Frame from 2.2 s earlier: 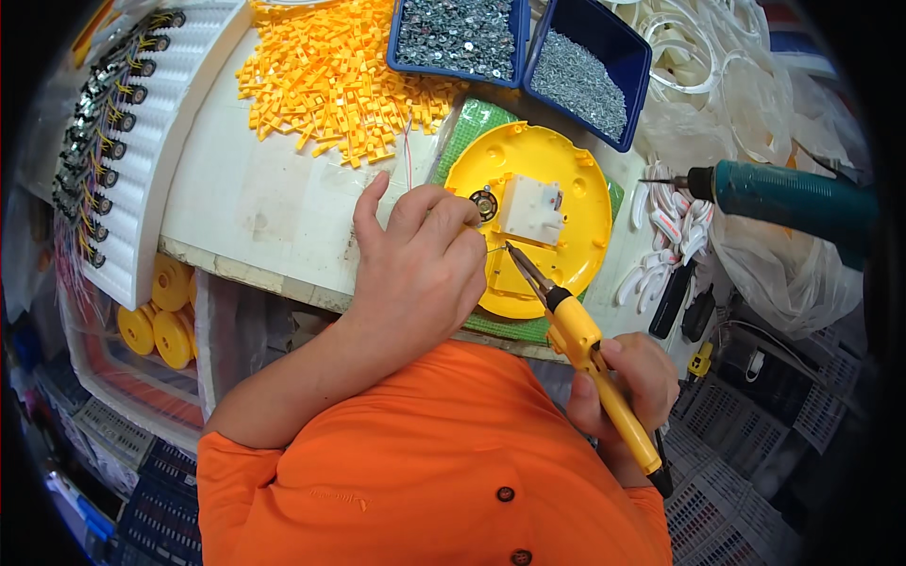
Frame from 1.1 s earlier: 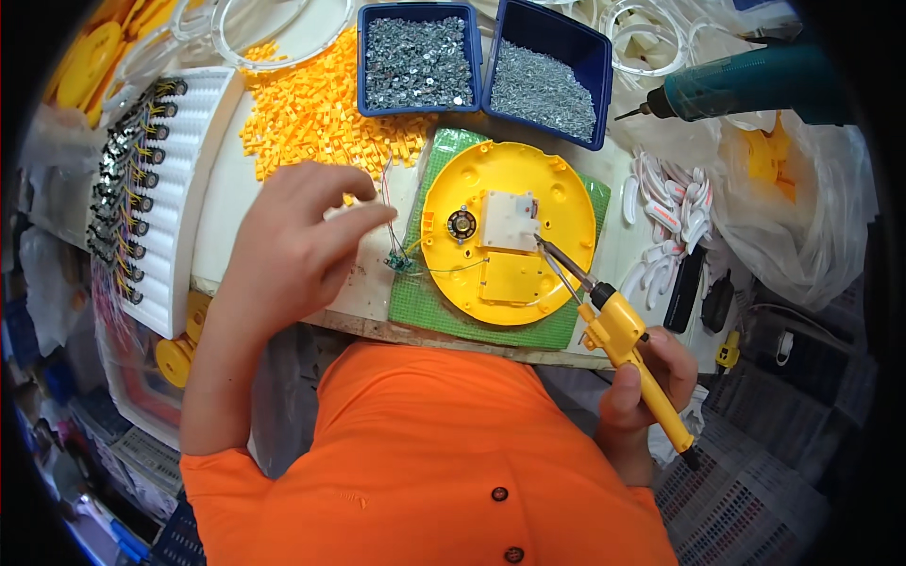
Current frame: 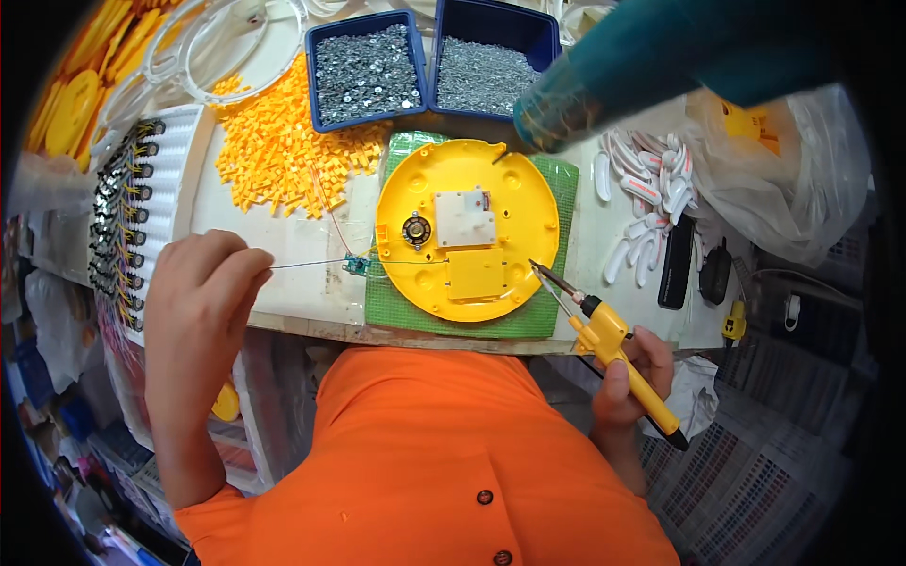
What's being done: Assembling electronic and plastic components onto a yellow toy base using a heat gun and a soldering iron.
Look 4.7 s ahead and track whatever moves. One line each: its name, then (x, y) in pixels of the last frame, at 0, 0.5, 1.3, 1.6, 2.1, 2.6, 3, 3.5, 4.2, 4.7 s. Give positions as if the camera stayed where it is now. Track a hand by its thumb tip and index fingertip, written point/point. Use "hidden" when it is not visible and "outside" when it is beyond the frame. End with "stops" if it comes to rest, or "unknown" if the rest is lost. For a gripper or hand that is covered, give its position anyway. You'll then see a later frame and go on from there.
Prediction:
yellow round toy base: (467, 231) (465, 230) (460, 203) (460, 203) (458, 202) (456, 203) (460, 205) (463, 205) (455, 249) (457, 249)
yellow soldering iron: (606, 335) (609, 334) (577, 335) (570, 329) (562, 330) (614, 296) (585, 216) (582, 212) (578, 257) (574, 249)
small green circuit board with wires: (355, 265) (366, 281) (356, 253) (360, 255) (360, 257) (359, 256) (362, 256) (362, 257) (361, 259) (359, 292)
left hand: (261, 285)/(259, 273) (452, 341)/(462, 331) (473, 274)/(479, 264) (479, 264)/(482, 260) (477, 266)/(481, 261) (480, 262)/(479, 262) (480, 265)/(479, 263) (431, 267)/(444, 236) (256, 189)/(254, 192) (505, 301)/(505, 285)
right hand: (614, 369)/(636, 332) (617, 367)/(636, 340) (575, 367)/(607, 336) (568, 360)/(598, 330) (559, 363)/(592, 338) (601, 351)/(642, 300) (530, 255)/(566, 214) (525, 249)/(564, 209) (533, 297)/(565, 258) (520, 297)/(556, 269)

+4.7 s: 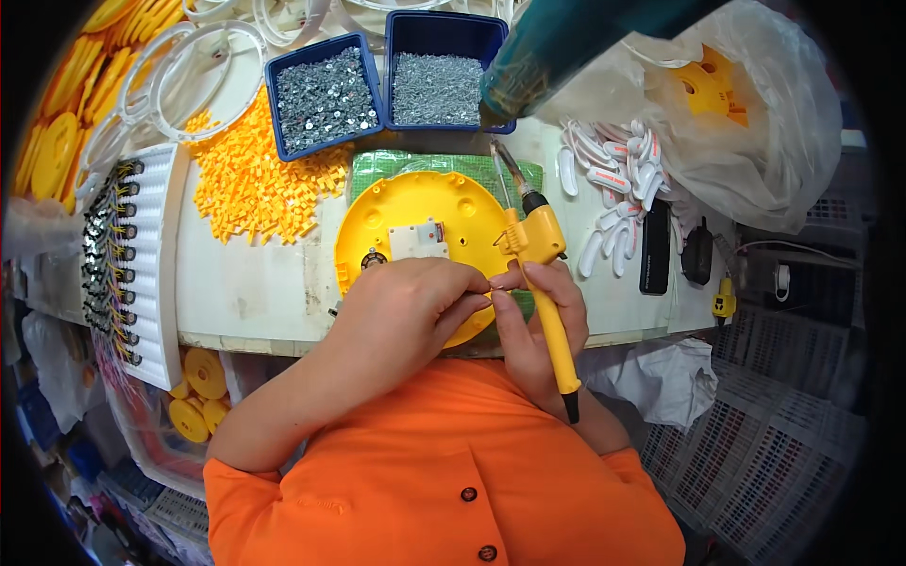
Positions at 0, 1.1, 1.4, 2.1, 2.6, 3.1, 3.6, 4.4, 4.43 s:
yellow soldering iron: (539, 248) (517, 288) (517, 286) (540, 274) (562, 253) (547, 265) (540, 265) (628, 280) (648, 283)
left hand: (476, 306)/(474, 290) (424, 236)/(413, 232) (426, 235)/(415, 231) (427, 236)/(416, 232) (427, 235)/(415, 233) (421, 247)/(416, 242) stops
right hand: (492, 301)/(522, 270) (534, 322)/(547, 281) (535, 324)/(548, 282) (565, 309)/(574, 264) (601, 262)/(581, 242) (585, 272)/(568, 254) (579, 271)/(561, 257) (656, 293)/(641, 272) (668, 297)/(654, 277)

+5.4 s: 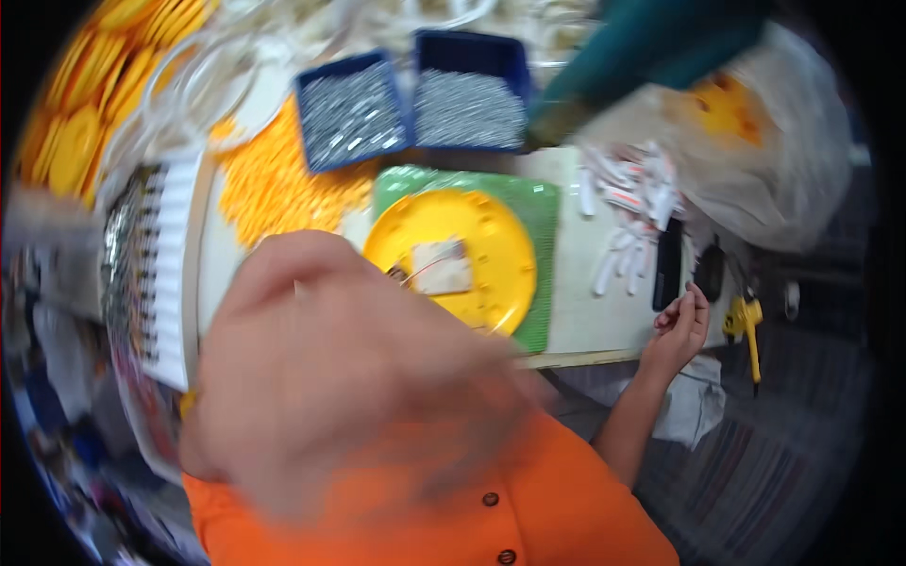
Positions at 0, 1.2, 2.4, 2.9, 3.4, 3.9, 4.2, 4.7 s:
small green circuit board with wires: hidden (353, 300) (370, 307) (374, 300) (376, 299) (372, 296) (369, 292) (365, 285)
left hand: (399, 355)/(437, 326) (341, 292)/(335, 284) (363, 309)/(356, 289) (362, 302)/(355, 301) (369, 300)/(363, 304) (363, 298)/(360, 273) (355, 310)/(378, 293) (353, 295)/(370, 273)
right hand: (689, 293)/(687, 282) (367, 313)/(337, 253) (383, 322)/(367, 292) (387, 311)/(362, 281) (391, 312)/(367, 280) (390, 307)/(370, 256) (496, 274)/(491, 234) (589, 193)/(595, 190)

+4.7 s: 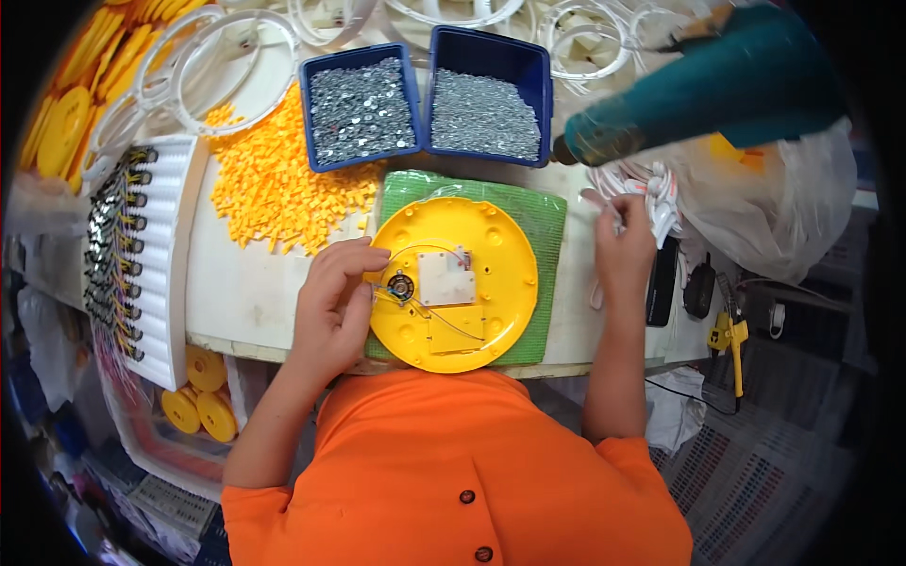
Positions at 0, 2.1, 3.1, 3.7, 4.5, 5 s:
yellow round toy base: (452, 284) (452, 282) (452, 282) (519, 228) stops
yellow round cover with center hole: hidden hidden hidden (491, 341) (423, 330) (443, 331)
white plastic ring: hidden (672, 57) hidden hidden (712, 79) (711, 226)
small white curved label piece: (595, 198) (461, 197) stops
left hand: (362, 291)/(384, 271) (364, 286)/(372, 270) (362, 282)/(370, 269) (427, 350)/(454, 299) (340, 366)/(367, 296) (363, 325)/(380, 265)
right hand: (601, 212)/(607, 210) (635, 188)/(645, 171) (748, 130)/(748, 131) (654, 397)/(637, 380) (750, 103)/(757, 99) (744, 256)/(725, 252)

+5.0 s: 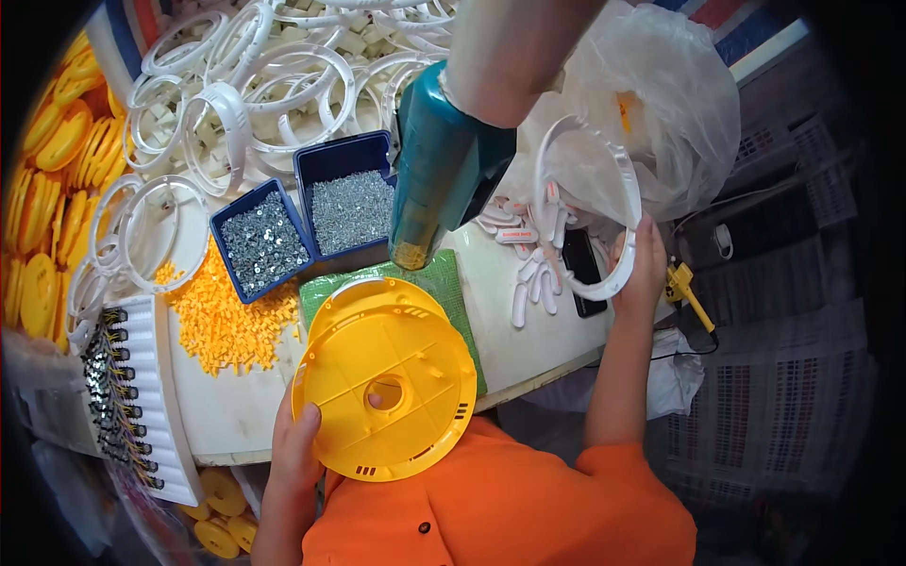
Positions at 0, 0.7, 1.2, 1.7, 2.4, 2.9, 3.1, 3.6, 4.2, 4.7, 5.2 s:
yellow round toy base: (379, 300) (379, 300) (379, 300) (379, 300) (379, 300) (379, 300) (379, 300) (379, 300) (379, 300) (342, 370) (346, 378)
yellow round cover with center hole: (384, 395) (379, 396) (396, 366) (338, 374) (367, 378) (359, 387) (359, 389) (334, 349) (368, 381) (467, 342) (404, 342)
white plastic ring: (586, 207) (614, 94) (480, 346) (347, 372) (381, 378) (369, 394) (368, 394) (340, 349) (372, 380) (439, 356) hidden
translucent plastic bag of yellow parts: (644, 120) (632, 111) (621, 122) (599, 100) (535, 100) stops
left hand: (314, 407)/(321, 359) (311, 411)/(322, 361) (327, 412)/(331, 346) (293, 414)/(273, 361) (324, 408)/(300, 349) (231, 404)/(293, 354) (234, 417)/(295, 353) (245, 361)/(250, 329) (287, 379)/(299, 347) (322, 369)/(310, 333) (328, 374)/(320, 344)
right hand: (645, 211)/(626, 218) (712, 118)/(673, 97) (573, 270)/(544, 263) (482, 61)/(481, 56) (445, 312)/(437, 293) (422, 320)/(400, 294) (418, 320)/(399, 296) (418, 371)/(397, 337) (423, 318)/(410, 288) (457, 377)/(433, 324) (419, 362)/(406, 326)

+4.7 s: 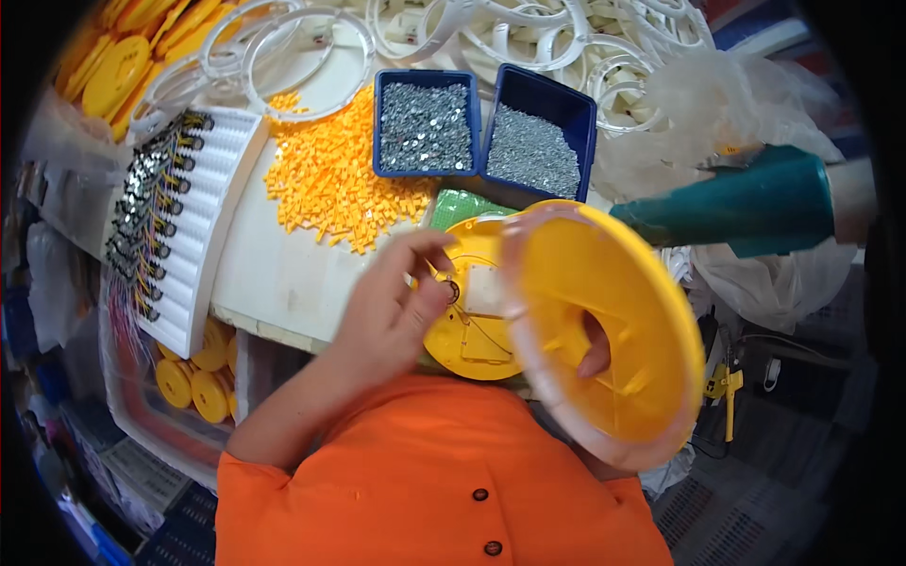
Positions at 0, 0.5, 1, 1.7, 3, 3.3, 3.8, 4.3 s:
yellow round toy base: (478, 300) (451, 305) (489, 305) (505, 315) (505, 291) stops
yellow round cover with center hole: (606, 337) (519, 300) (501, 299) (509, 336) (505, 303) stops
small white curved label piece: (498, 223) (498, 223) (518, 242) (547, 271) hidden hidden hidden hidden
left hand: (449, 286)/(446, 242) (421, 290)/(427, 256) (415, 283)/(432, 257) (456, 333)/(449, 282) (521, 159)/(530, 137) (501, 143)/(505, 127) (522, 159)/(516, 148) (516, 169)/(510, 161)
right hand: (586, 366)/(584, 304) (520, 326)/(536, 287) (502, 324)/(512, 290) (581, 304)/(604, 264) (573, 170)/(578, 159) (567, 170)/(570, 165) (545, 153)/(550, 148) (564, 274)/(570, 266)

